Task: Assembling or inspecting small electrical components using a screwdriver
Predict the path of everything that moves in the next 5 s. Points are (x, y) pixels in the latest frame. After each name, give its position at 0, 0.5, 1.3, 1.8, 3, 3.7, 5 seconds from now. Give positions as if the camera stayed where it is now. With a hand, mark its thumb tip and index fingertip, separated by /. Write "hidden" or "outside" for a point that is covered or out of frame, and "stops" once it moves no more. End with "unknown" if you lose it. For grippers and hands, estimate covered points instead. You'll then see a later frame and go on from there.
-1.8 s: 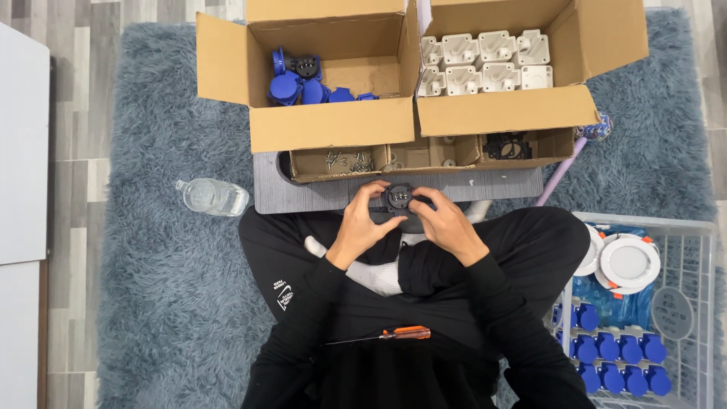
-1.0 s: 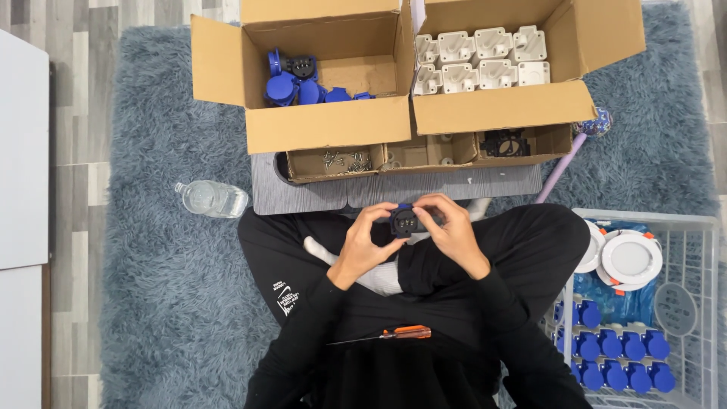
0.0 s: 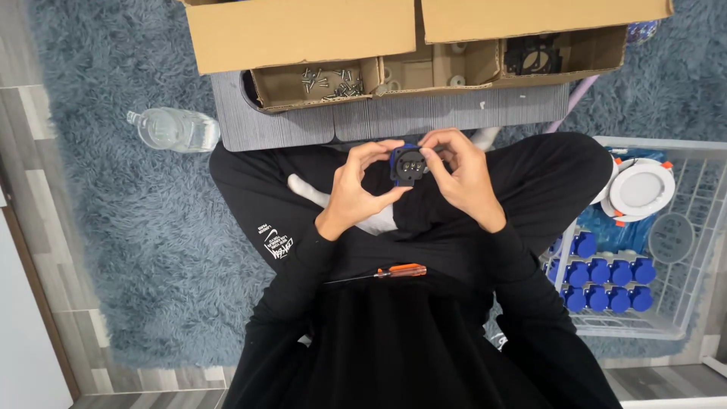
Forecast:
blue socket cover with black insert: (409, 165) (410, 164) (407, 178) (397, 182) (378, 167) (378, 163) (353, 176)
white socket housing: outside outside outside outside hidden hidden (430, 182)
left hand: (412, 186)/(385, 147) (414, 190)/(393, 146) (394, 167)/(393, 167) (405, 208)/(404, 158) (383, 192)/(373, 147) (382, 188)/(371, 144) (365, 198)/(361, 155)
right hand: (422, 150)/(424, 148) (426, 151)/(427, 147) (420, 168)/(419, 164) (416, 168)/(414, 160) outside outside (425, 190)/(422, 156)

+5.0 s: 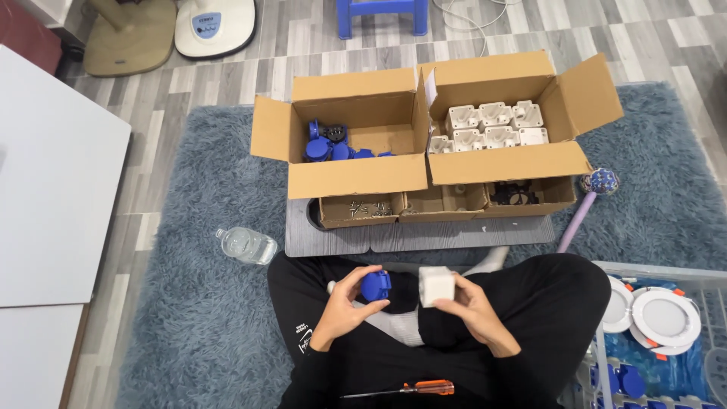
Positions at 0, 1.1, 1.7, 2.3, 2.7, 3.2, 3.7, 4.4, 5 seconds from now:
blue socket cover with black insert: (376, 286) (423, 301) (414, 299) (382, 294) (366, 289) (366, 285) (365, 285) (373, 291) (385, 290)
white socket housing: (436, 286) (425, 308) (412, 292) (388, 285) (378, 287) (377, 284) (378, 284) (387, 290) (396, 287)
small white threaded plug: hidden hidden hidden hidden hidden hidden (430, 190) (403, 294) (410, 290)
left hand: (385, 306)/(382, 269) (423, 323)/(426, 285) (417, 308)/(411, 270) (395, 290)/(388, 264) (377, 281)/(382, 266) (373, 274)/(380, 263) (371, 273)/(380, 263) (383, 277)/(392, 268) (394, 276)/(397, 267)
right hand: (438, 306)/(434, 277) (420, 321)/(423, 283) (420, 318)/(416, 284) (424, 220)/(425, 202) (405, 195)/(422, 202) (431, 189)/(421, 186) (430, 202)/(429, 184) (405, 300)/(400, 289) (413, 295)/(409, 288)

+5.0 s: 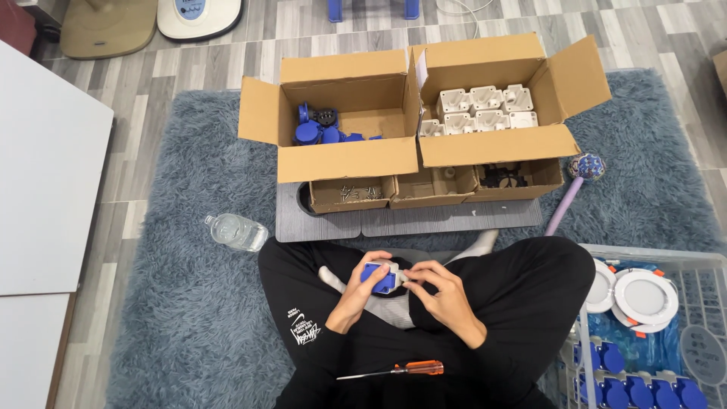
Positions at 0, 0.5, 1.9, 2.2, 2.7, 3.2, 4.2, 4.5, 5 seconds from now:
blue socket cover with black insert: (378, 278) (384, 279) (396, 267) (393, 243) (400, 225) (400, 220) stops
white socket housing: (390, 275) (394, 275) (402, 264) (395, 244) (399, 229) stops
small white threaded plug: (403, 277) (407, 280) (420, 269) hidden hidden hidden hidden hidden hidden
orange-handled screwdriver: (407, 369) (407, 369) (407, 369) (407, 369) (409, 363) (417, 356) (449, 196) (413, 189) (406, 183)
left hand: (387, 264)/(391, 255) (398, 270)/(397, 256) (409, 274)/(402, 248) (403, 257)/(394, 225) (413, 241)/(395, 211) (412, 237)/(386, 207) (312, 310)/(303, 310) (294, 336)/(288, 329) (297, 348)/(298, 344)
right hand: (406, 282)/(403, 275) (408, 287)/(407, 278) (425, 278)/(419, 290) (417, 343)/(420, 345) (423, 368)/(419, 360) (437, 363)/(429, 352) (473, 203)/(491, 180) (432, 194)/(444, 172) (418, 189)/(427, 168)

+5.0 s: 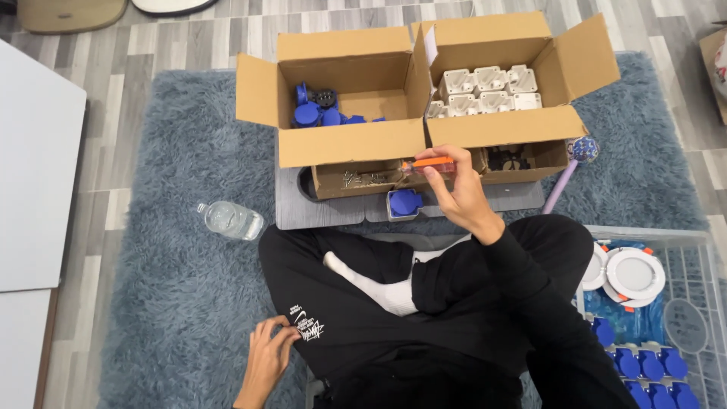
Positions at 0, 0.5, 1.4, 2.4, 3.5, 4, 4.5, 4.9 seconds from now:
orange-handled screwdriver: (416, 166) (413, 166) (435, 168) (464, 166) (488, 188) (501, 187) (486, 160) (466, 156)
small metal screw: hidden hidden hidden (368, 169) (389, 201) (408, 221) (434, 194) (428, 194)
left hand: (295, 337)/(296, 333) (291, 333)/(288, 326) (294, 325)/(287, 310) (380, 176)/(373, 155) (386, 204)/(389, 199) (408, 221)/(409, 208) (419, 228)/(402, 199) (417, 222)/(404, 200)
right hand: (426, 173)/(437, 151) (428, 171)/(439, 149) (450, 172)/(462, 149) (498, 163)/(511, 142) (520, 188)/(538, 155) (521, 181)/(557, 133) (491, 149)/(518, 115) (466, 149)/(480, 110)

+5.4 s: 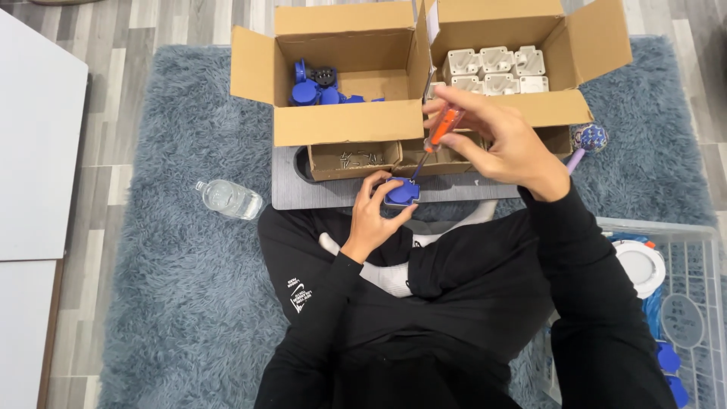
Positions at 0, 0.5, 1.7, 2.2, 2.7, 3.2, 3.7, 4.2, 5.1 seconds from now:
orange-handled screwdriver: (435, 139) (432, 140) (430, 143) (429, 143) (427, 144) (429, 146) (427, 146) (425, 146) (420, 146)
right hand: (446, 142)/(436, 88) (418, 142)/(418, 91) (428, 152)/(412, 105) (427, 148)/(407, 100) (410, 150)/(407, 107) (436, 154)/(407, 108) (413, 149)/(405, 106) (411, 152)/(404, 115) (405, 150)/(396, 114)

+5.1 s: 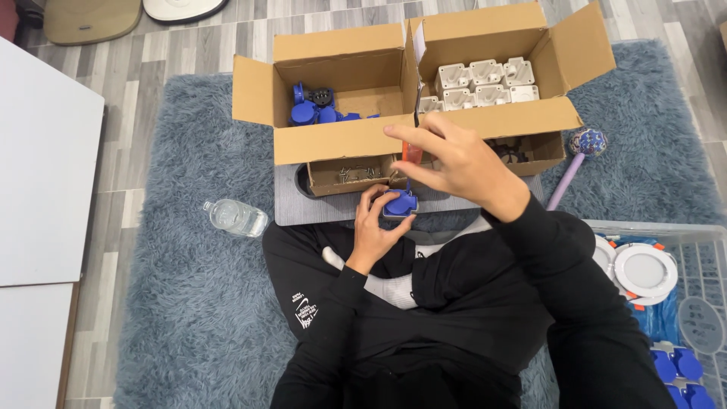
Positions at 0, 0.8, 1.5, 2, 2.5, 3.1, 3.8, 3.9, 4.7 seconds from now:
orange-handled screwdriver: (411, 158) (416, 164) (417, 164) (415, 165) (432, 159) (403, 164) (408, 164) (412, 162) (449, 159)
left hand: (414, 217)/(398, 193) (415, 218)/(398, 195) (414, 218)/(397, 195) (414, 217)/(397, 194) (414, 218)/(397, 196) (414, 219)/(397, 196) (414, 218)/(401, 197) (414, 218)/(401, 196) (366, 178)/(362, 166)
right hand: (398, 162)/(387, 129) (405, 165)/(392, 131) (403, 166)/(398, 130) (402, 170)/(399, 134) (422, 160)/(448, 118) (405, 166)/(421, 144) (410, 165)/(424, 145) (416, 163)/(431, 143) (474, 153)/(496, 138)

